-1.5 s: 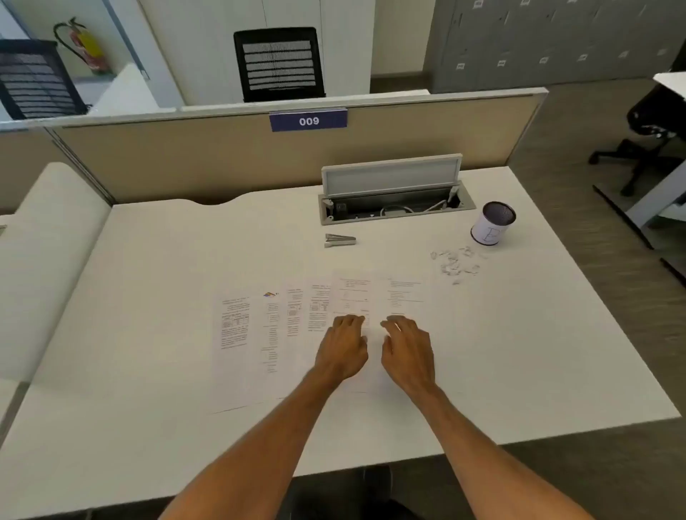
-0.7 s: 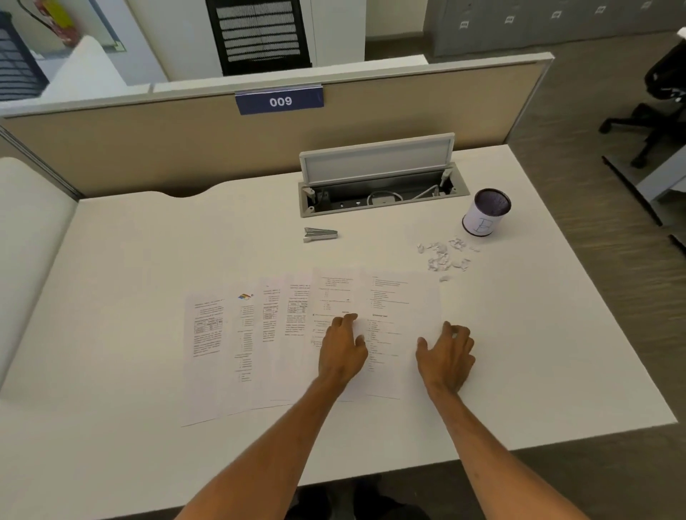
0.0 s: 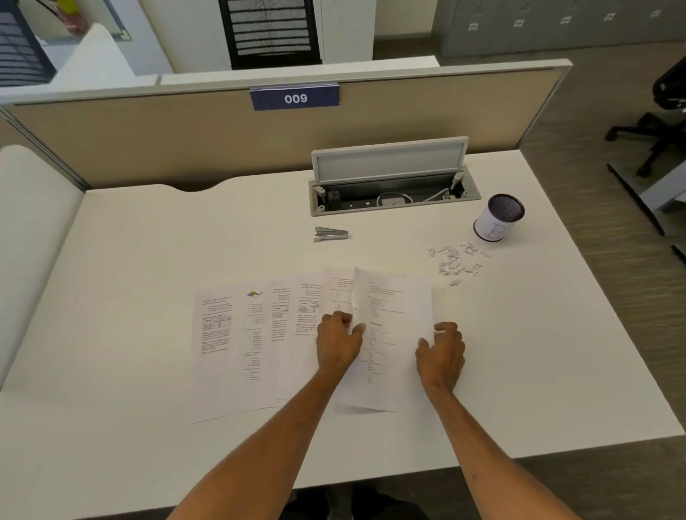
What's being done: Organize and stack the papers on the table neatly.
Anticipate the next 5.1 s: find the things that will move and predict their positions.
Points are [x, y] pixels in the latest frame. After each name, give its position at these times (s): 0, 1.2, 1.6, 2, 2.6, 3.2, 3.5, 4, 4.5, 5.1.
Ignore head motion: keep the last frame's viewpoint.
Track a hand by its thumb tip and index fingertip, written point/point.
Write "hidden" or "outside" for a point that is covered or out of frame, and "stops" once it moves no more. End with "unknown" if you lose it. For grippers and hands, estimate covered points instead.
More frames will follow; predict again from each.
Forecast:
stack of printed white papers: [316, 341] [301, 346] [298, 343] [300, 344] [309, 343] [316, 341] [317, 342] [314, 322] [309, 267] [309, 268]
left hand: [363, 324]/[349, 319] [297, 329]/[264, 312] [276, 330]/[257, 314] [238, 338]/[203, 330] [244, 315]/[232, 321] [285, 324]/[268, 316] [292, 319]/[279, 311] [284, 306]/[277, 296] [269, 269]/[258, 255] [266, 278]/[262, 267]
right hand: [421, 345]/[434, 333] [367, 334]/[388, 324] [347, 338]/[371, 325] [331, 340]/[363, 328] [331, 339]/[363, 325] [330, 336]/[361, 323] [330, 333]/[354, 319] [334, 310]/[364, 287] [333, 266]/[339, 251] [332, 275]/[340, 254]

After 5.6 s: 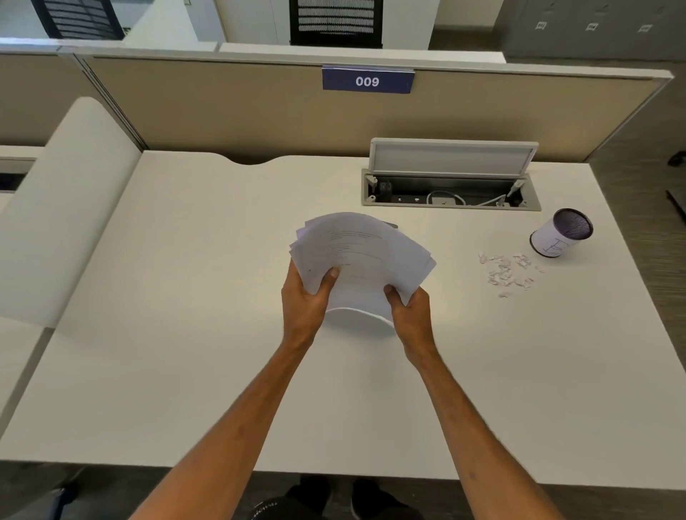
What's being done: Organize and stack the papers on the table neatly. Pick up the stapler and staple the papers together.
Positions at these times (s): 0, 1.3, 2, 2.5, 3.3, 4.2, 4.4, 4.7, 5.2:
stack of printed white papers: [361, 264] [352, 261] [369, 295] [370, 278] [366, 286] [356, 317] [349, 311] [345, 312] [344, 314]
left hand: [335, 265]/[311, 244] [305, 256]/[256, 223] [323, 297]/[330, 291] [312, 282]/[315, 277] [315, 279]/[305, 293] [326, 284]/[329, 282] [324, 283]/[331, 287] [322, 284]/[329, 290] [322, 285]/[330, 292]
right hand: [388, 284]/[390, 274] [397, 254]/[387, 244] [384, 285]/[372, 256] [409, 291]/[416, 277] [413, 257]/[442, 211] [377, 303]/[378, 298] [373, 300]/[373, 296] [405, 261]/[407, 264] [382, 238]/[386, 223]

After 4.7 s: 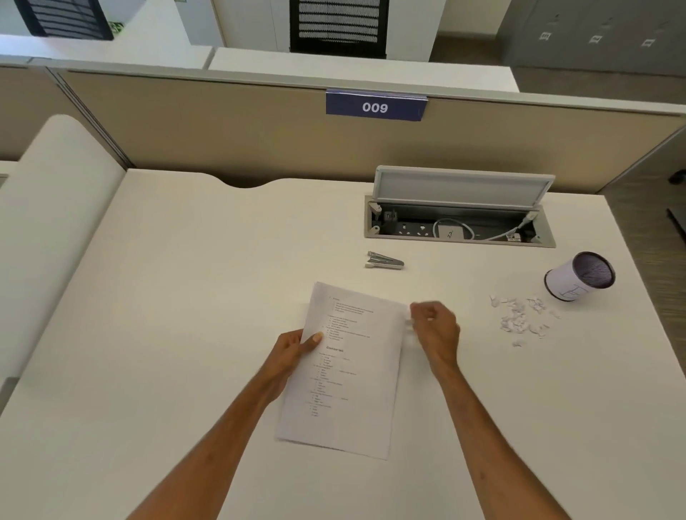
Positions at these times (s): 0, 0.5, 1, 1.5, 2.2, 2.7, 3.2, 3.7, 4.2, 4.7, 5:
stack of printed white papers: [346, 367] [345, 368] [346, 374] [359, 394] [401, 423] [419, 414] [421, 412] [420, 414] [416, 423] [406, 422] [407, 422]
small silver stapler: [385, 261] [383, 261] [390, 262] [404, 298] [430, 324] [443, 298] [425, 305] [419, 310] [413, 317] [410, 317] [406, 318]
left hand: [322, 335]/[329, 340] [322, 335]/[330, 340] [323, 340]/[331, 346] [336, 358]/[342, 364] [380, 384]/[382, 387] [395, 383]/[398, 386] [397, 380]/[400, 382] [399, 380]/[400, 381] [397, 389]/[394, 388] [390, 389]/[388, 390] [385, 388]/[386, 390]
right hand: [413, 308]/[415, 312] [387, 276]/[391, 259] [390, 266]/[396, 262] [406, 293]/[399, 299] [427, 340]/[411, 335] [429, 322]/[427, 306] [413, 335]/[411, 315] [408, 339]/[405, 321] [402, 344]/[400, 324] [398, 344]/[397, 328] [397, 346]/[393, 330]

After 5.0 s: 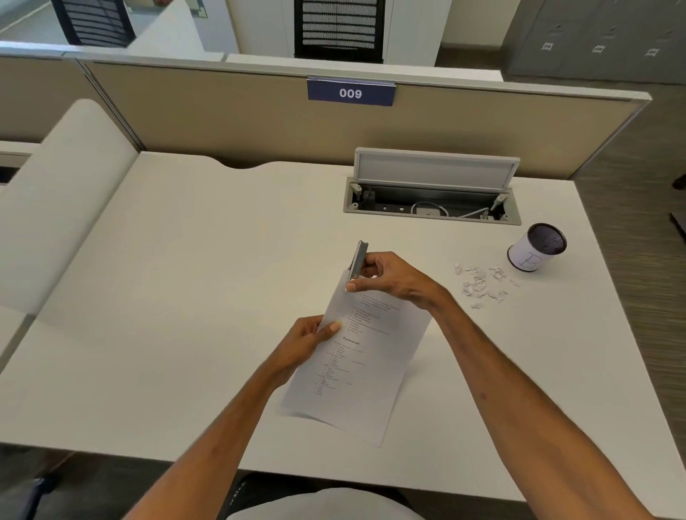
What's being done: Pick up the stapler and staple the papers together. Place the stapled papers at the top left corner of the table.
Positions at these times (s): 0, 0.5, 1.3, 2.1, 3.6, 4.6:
stack of printed white papers: [358, 355] [350, 349] [331, 338] [349, 320] [369, 281] [407, 277]
small silver stapler: [358, 262] [377, 236] [368, 254] stops
left hand: [339, 323]/[344, 330] [327, 318]/[334, 326] [309, 308]/[320, 314] [331, 291]/[341, 291] [313, 260]/[323, 269] [364, 268]/[367, 247]
right hand: [347, 282]/[348, 273] [365, 256]/[377, 247] [384, 258]/[379, 246] [367, 278]/[377, 266] [416, 244]/[405, 254] [356, 264]/[376, 237]

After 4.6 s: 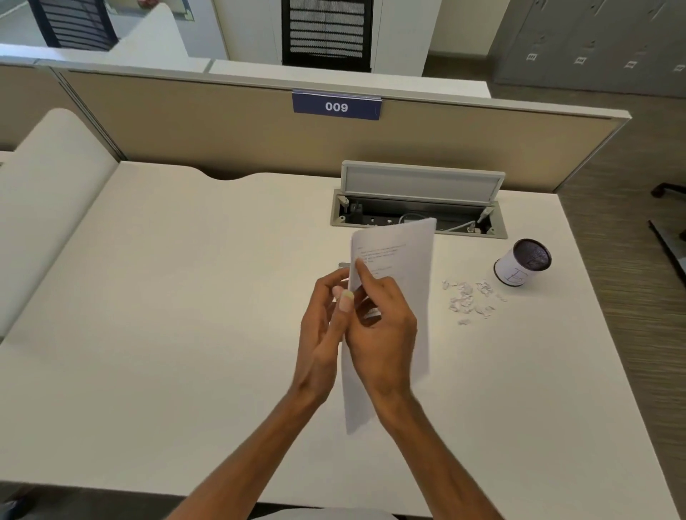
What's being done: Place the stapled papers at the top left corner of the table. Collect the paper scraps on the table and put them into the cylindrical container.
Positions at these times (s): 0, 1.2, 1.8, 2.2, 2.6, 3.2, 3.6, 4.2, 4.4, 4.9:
stack of printed white papers: [391, 306] [340, 314] [305, 298] [286, 249] [281, 221] [286, 225] stops
left hand: [347, 296]/[351, 273] [305, 300]/[307, 290] [265, 289]/[268, 285] [245, 243]/[246, 240] [246, 213]/[243, 212] [253, 216]/[246, 215] [249, 220]/[245, 216] [250, 223]/[243, 218] [251, 226]/[242, 221] [252, 252]/[249, 242]
right hand: [339, 292]/[360, 262] [378, 315]/[376, 308] [342, 294]/[338, 284] [321, 248]/[319, 251] [316, 223]/[314, 221] [319, 226]/[320, 223] [319, 227]/[322, 224] [320, 226]/[323, 228] [322, 232]/[323, 231] [308, 258]/[308, 244]

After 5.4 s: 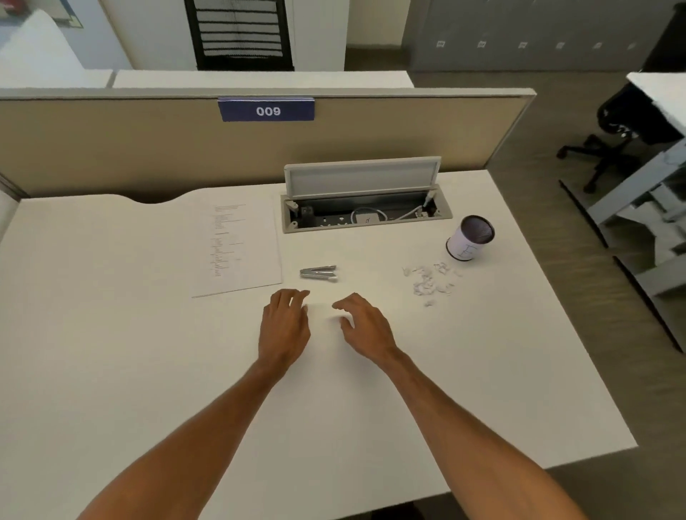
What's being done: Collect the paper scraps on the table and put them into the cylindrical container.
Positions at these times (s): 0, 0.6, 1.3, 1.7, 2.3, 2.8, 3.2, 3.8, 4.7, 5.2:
pile of white paper scraps: [431, 280] [431, 280] [428, 274] [425, 278] [430, 276] [428, 277] [440, 266] [487, 219] [482, 233] [482, 233]
left hand: [300, 313]/[304, 296] [415, 299]/[403, 280] [436, 287]/[414, 259] [435, 296]/[412, 258] [426, 289]/[422, 265] [421, 280]/[420, 277] [430, 269]/[431, 265] [479, 218]/[475, 214] [472, 219]/[469, 215] [452, 215]/[447, 217]
right hand: [346, 318]/[336, 307] [459, 296]/[456, 282] [449, 283]/[445, 266] [447, 291]/[442, 263] [431, 293]/[438, 266] [433, 279]/[434, 276] [444, 270]/[446, 267] [488, 221]/[492, 220] [492, 215]/[489, 213] [491, 223]/[489, 218]

